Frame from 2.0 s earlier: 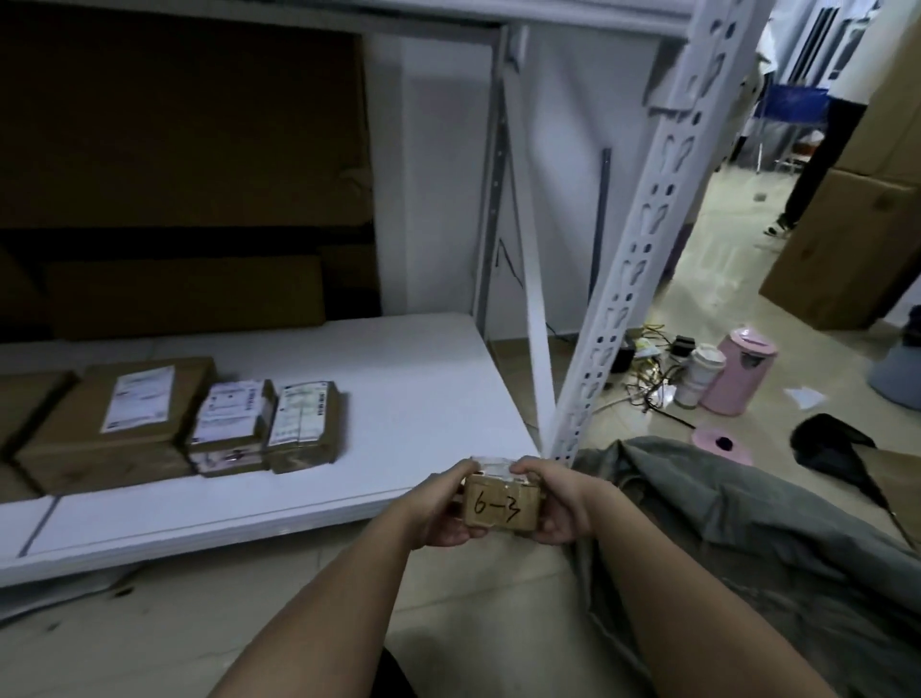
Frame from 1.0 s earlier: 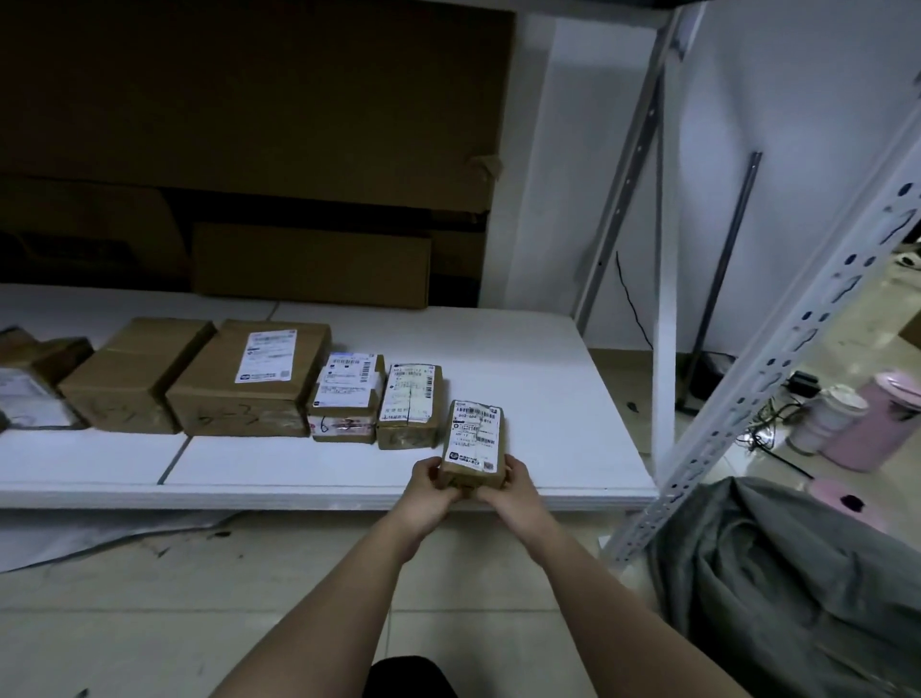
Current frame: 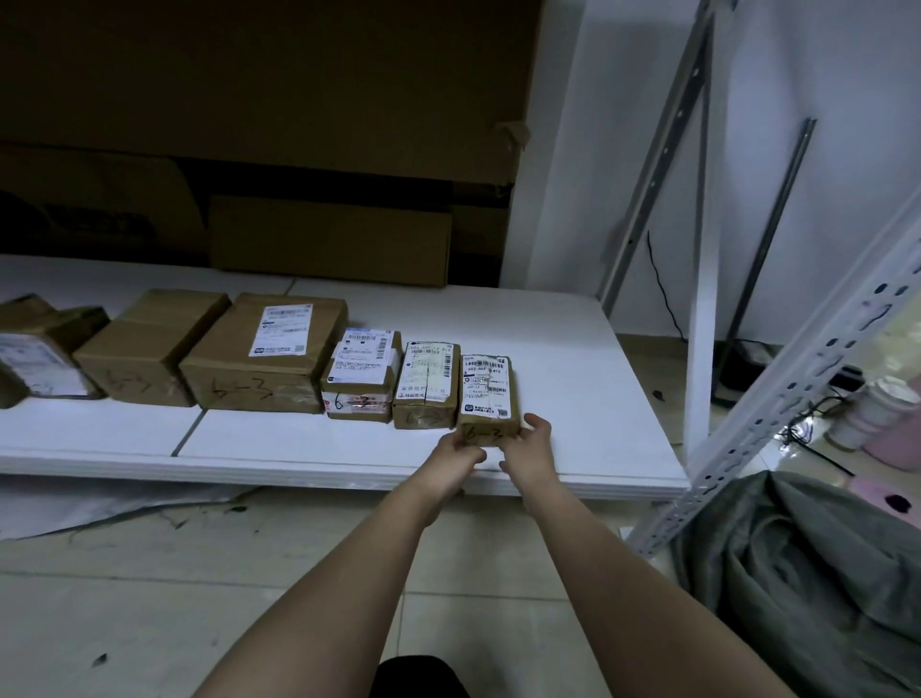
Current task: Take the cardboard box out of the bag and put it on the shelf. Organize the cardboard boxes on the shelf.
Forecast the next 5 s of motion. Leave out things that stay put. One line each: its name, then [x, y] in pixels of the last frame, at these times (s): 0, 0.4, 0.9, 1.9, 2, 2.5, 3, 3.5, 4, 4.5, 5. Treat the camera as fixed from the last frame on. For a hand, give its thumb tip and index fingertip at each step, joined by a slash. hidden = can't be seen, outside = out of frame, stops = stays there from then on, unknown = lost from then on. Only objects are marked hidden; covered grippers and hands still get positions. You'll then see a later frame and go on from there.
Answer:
left hand: [479, 453]/[487, 433] [472, 450]/[458, 431] [458, 443]/[455, 436] [637, 132]/[668, 90] outside unknown
right hand: [503, 440]/[522, 418] [508, 441]/[494, 428] [529, 445]/[520, 430] [706, 155]/[717, 172] outside unknown

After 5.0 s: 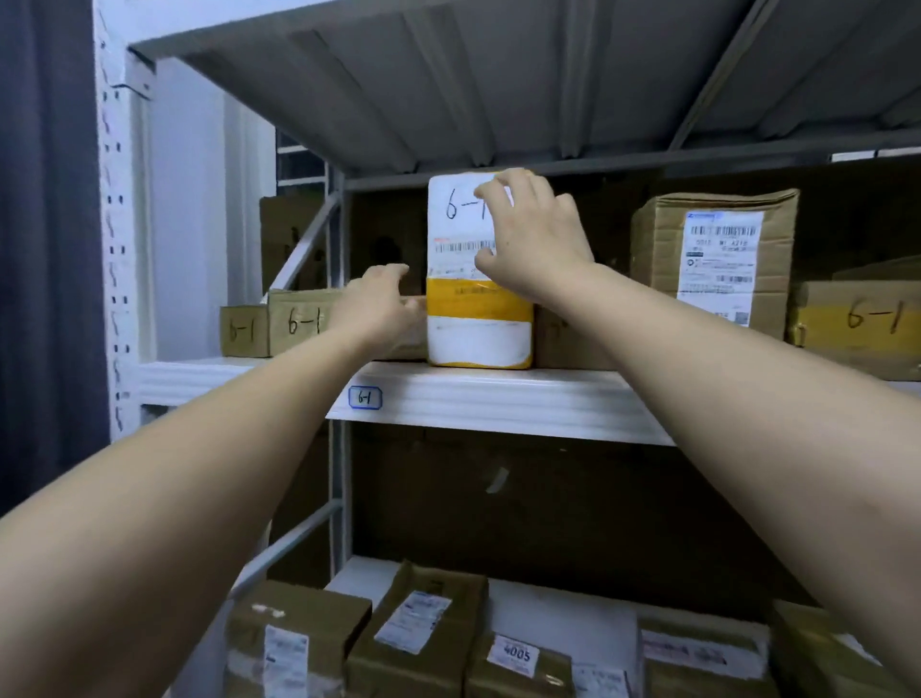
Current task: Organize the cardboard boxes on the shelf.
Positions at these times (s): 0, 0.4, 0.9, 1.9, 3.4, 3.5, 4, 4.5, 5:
left hand: [406, 296]/[401, 259] [425, 312]/[426, 278] [419, 299]/[424, 289] [413, 302]/[432, 284] [833, 318]/[794, 260] [868, 316]/[834, 252] outside outside/[916, 274] outside
right hand: [485, 246]/[483, 187] [441, 252]/[443, 156] [467, 273]/[467, 164] [474, 277]/[474, 177] [872, 307]/[886, 229] [917, 304]/outside outside outside outside

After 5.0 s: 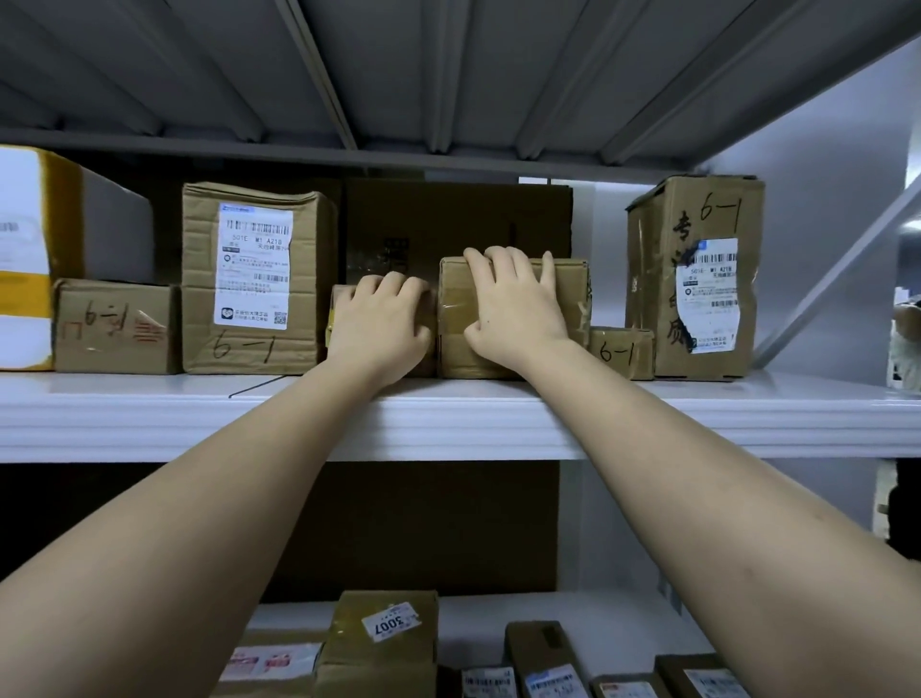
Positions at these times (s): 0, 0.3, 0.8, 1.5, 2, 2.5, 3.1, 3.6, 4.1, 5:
left hand: [420, 319]/[421, 281] [409, 310]/[422, 279] [410, 313]/[420, 273] [266, 353]/[268, 297] outside outside outside outside outside outside/[101, 670]
right hand: [472, 315]/[470, 245] [475, 314]/[470, 247] [470, 309]/[465, 236] [378, 346]/[373, 313] outside outside outside outside/[26, 685] outside/[31, 675] outside/[136, 667]

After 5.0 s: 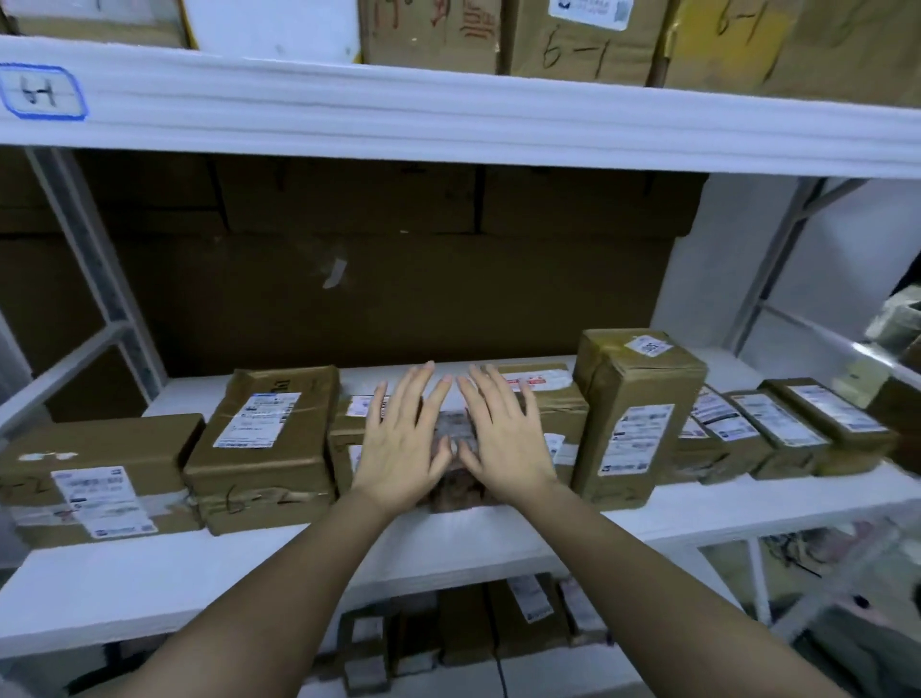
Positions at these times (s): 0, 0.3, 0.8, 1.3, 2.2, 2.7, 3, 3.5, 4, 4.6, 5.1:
left hand: [442, 436]/[442, 382] [565, 434]/[550, 380] [593, 429]/[567, 368] [595, 435]/[569, 372] [593, 453]/[581, 404] [507, 610]/[491, 545] outside/[361, 638] outside/[274, 683] outside/[316, 650] [332, 695]/[333, 643] outside/[333, 650]
right hand: [458, 440]/[465, 380] [581, 393]/[590, 326] [622, 408]/[618, 339] [622, 402]/[613, 332] [638, 405]/[629, 359] [564, 578]/[541, 538] [449, 671]/[429, 640] outside/[353, 679] [337, 671]/[332, 620] [350, 674]/[345, 621] [364, 665]/[349, 620]

